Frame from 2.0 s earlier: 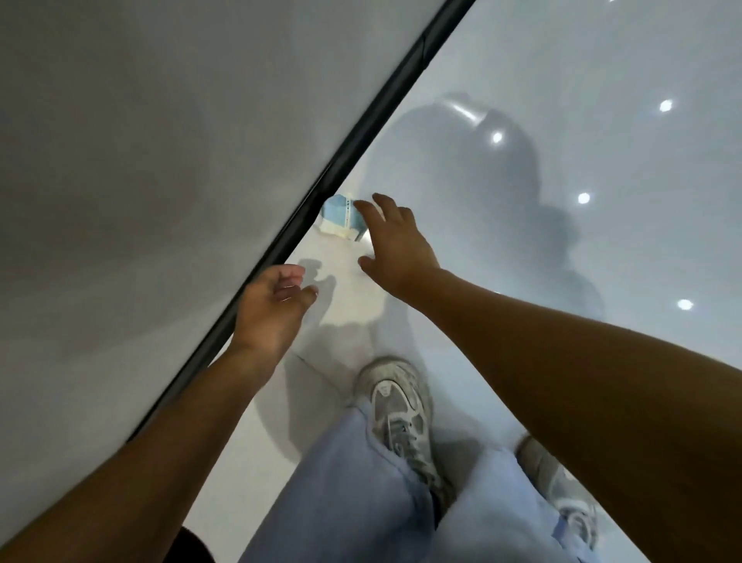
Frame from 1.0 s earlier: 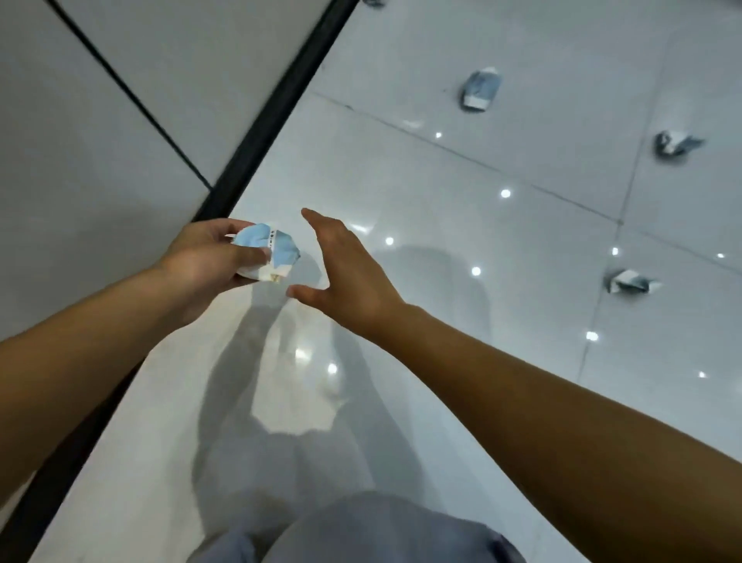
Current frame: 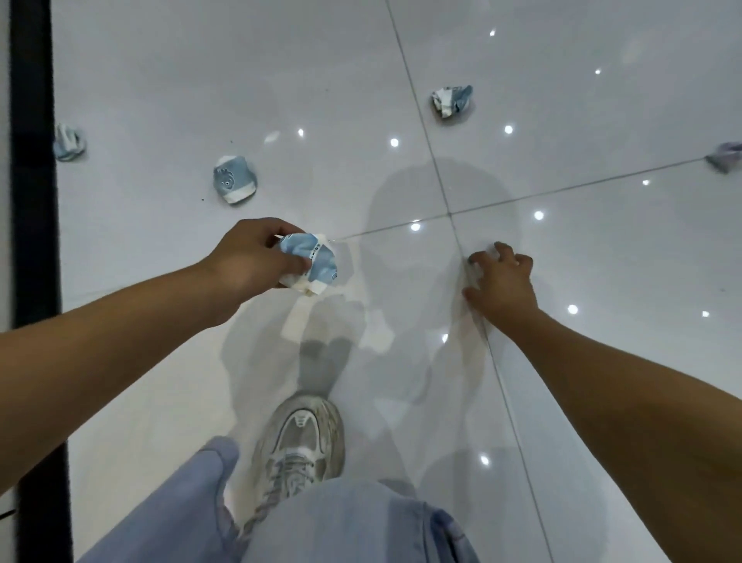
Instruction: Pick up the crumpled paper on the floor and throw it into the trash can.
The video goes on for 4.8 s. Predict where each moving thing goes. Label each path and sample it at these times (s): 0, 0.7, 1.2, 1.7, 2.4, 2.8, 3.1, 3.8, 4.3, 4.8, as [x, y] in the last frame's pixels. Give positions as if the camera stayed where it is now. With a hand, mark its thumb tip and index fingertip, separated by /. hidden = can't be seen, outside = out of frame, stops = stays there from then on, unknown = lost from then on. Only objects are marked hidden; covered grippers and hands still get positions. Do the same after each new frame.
crushed blue and white paper cup: [310, 261] [357, 254] hidden hidden hidden hidden hidden hidden hidden hidden
crumpled blue and white paper wad: [492, 258] [507, 318] hidden hidden hidden hidden hidden hidden hidden hidden
left hand: [305, 264]/[308, 245] [350, 261]/[357, 234] unknown
right hand: [467, 288]/[474, 257] [500, 322]/[500, 292] unknown

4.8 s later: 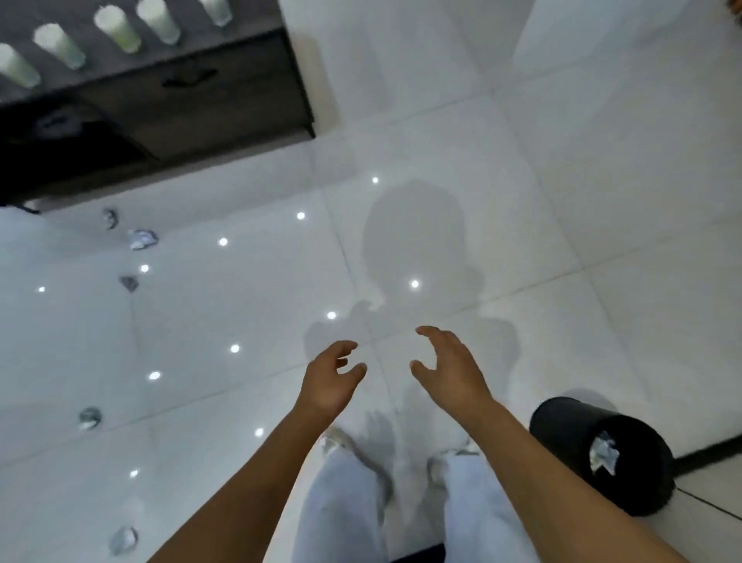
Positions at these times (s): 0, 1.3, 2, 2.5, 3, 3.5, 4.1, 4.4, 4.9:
crumpled purple paper: [129, 283] [129, 283] [129, 283] [127, 285] [115, 281] [94, 272] [99, 270] [84, 272] outside
crumpled purple paper: [150, 239] [150, 239] [150, 239] [150, 239] [150, 239] [151, 240] [152, 240] [132, 234] outside
left hand: [364, 363]/[358, 342] outside [3, 307]/[4, 306] [81, 306]/[81, 306] [92, 275]/[91, 275] [82, 270]/[80, 268] [88, 269]/[86, 266] [69, 270]/[68, 268] outside
right hand: [413, 356]/[417, 324] outside [57, 269]/[57, 257] [117, 288]/[106, 279] [105, 284]/[100, 280] [114, 250]/[107, 235] [147, 242]/[143, 241] [125, 237]/[122, 238] outside

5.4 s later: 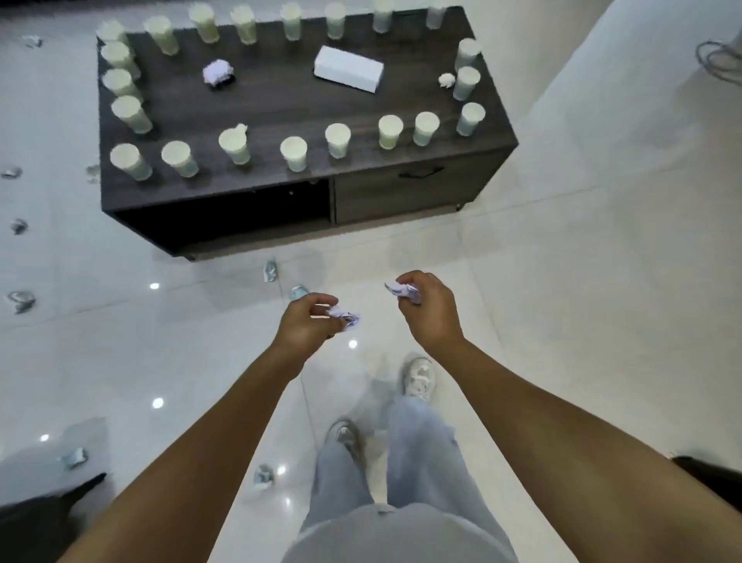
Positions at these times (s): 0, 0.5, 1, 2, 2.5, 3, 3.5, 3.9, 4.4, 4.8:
crumpled purple paper: [344, 317] [701, 462] outside outside outside hidden hidden hidden hidden hidden
crumpled purple paper: [403, 291] outside outside outside hidden hidden hidden hidden hidden hidden
left hand: [346, 324]/[338, 305] [696, 468]/[675, 438] outside outside outside outside outside outside outside outside
right hand: [406, 296]/[398, 283] outside outside outside outside outside outside outside outside outside/[586, 546]

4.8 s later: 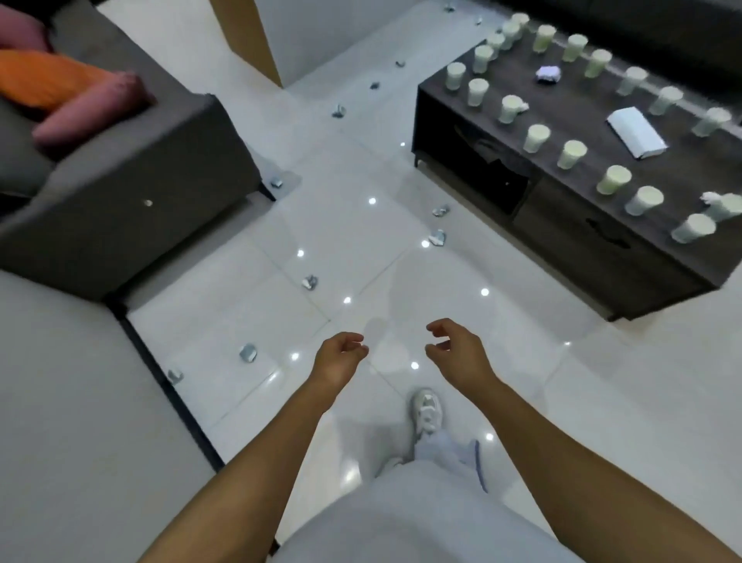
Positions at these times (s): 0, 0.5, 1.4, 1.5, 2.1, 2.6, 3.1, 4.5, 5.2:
crushed blue and white paper cup: [248, 353] [248, 353] [248, 353] [248, 353] [248, 353] [243, 353] [195, 360] [163, 344] [141, 262]
crushed blue and white paper cup: [175, 375] [175, 375] [175, 375] [175, 375] [175, 375] [175, 375] [175, 375] [175, 320] [192, 254]
left hand: [364, 352]/[365, 342] [276, 298]/[274, 293] [107, 330]/[108, 326] [109, 328]/[108, 324] [180, 363]/[179, 361] [209, 371]/[209, 370] [197, 356]/[193, 354] [165, 337]/[160, 341] [139, 254]/[140, 251]
right hand: [430, 345]/[428, 328] [328, 264]/[321, 256] [164, 288]/[163, 284] [167, 292]/[166, 287] [215, 336]/[216, 327] [240, 358]/[238, 352] [192, 370]/[186, 355] [171, 327]/[171, 314] [169, 256]/[197, 240]

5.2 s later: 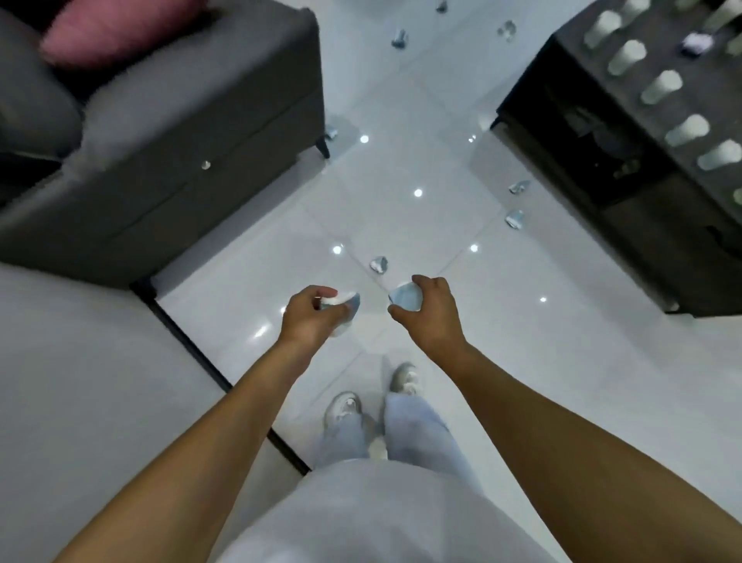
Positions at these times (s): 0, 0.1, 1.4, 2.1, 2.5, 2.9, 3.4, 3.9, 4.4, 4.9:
crushed blue and white paper cup: [342, 309] [381, 315] outside outside outside outside hidden hidden hidden hidden
crushed blue and white paper cup: [406, 297] [454, 317] outside outside outside hidden hidden hidden hidden hidden
left hand: [350, 303]/[338, 293] [392, 314]/[382, 300] outside outside outside outside outside outside outside [661, 420]/[643, 406]
right hand: [390, 305]/[411, 276] [438, 325]/[463, 298] outside outside outside outside outside outside outside [690, 411]/[679, 382]

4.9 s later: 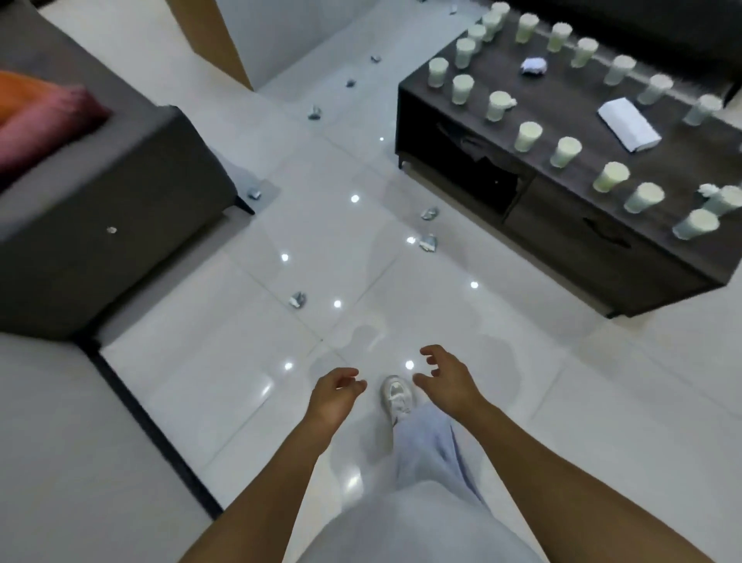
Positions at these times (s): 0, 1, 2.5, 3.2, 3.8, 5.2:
crumpled blue and white paper cup: [298, 300] [298, 300] [309, 244] [338, 223] [344, 230] [334, 196]
flattened blue and white paper cup: [428, 243] [428, 243] [428, 243] [428, 243] [425, 238] [371, 205]
left hand: [365, 383]/[362, 374] [210, 223]/[212, 222] [302, 240]/[303, 237] [340, 223]/[340, 217] [345, 230]/[346, 225] [337, 194]/[337, 190]
right hand: [414, 375]/[420, 351] [260, 242]/[273, 234] [305, 249]/[311, 234] [366, 236]/[377, 226] [417, 243]/[425, 231] [360, 199]/[374, 197]

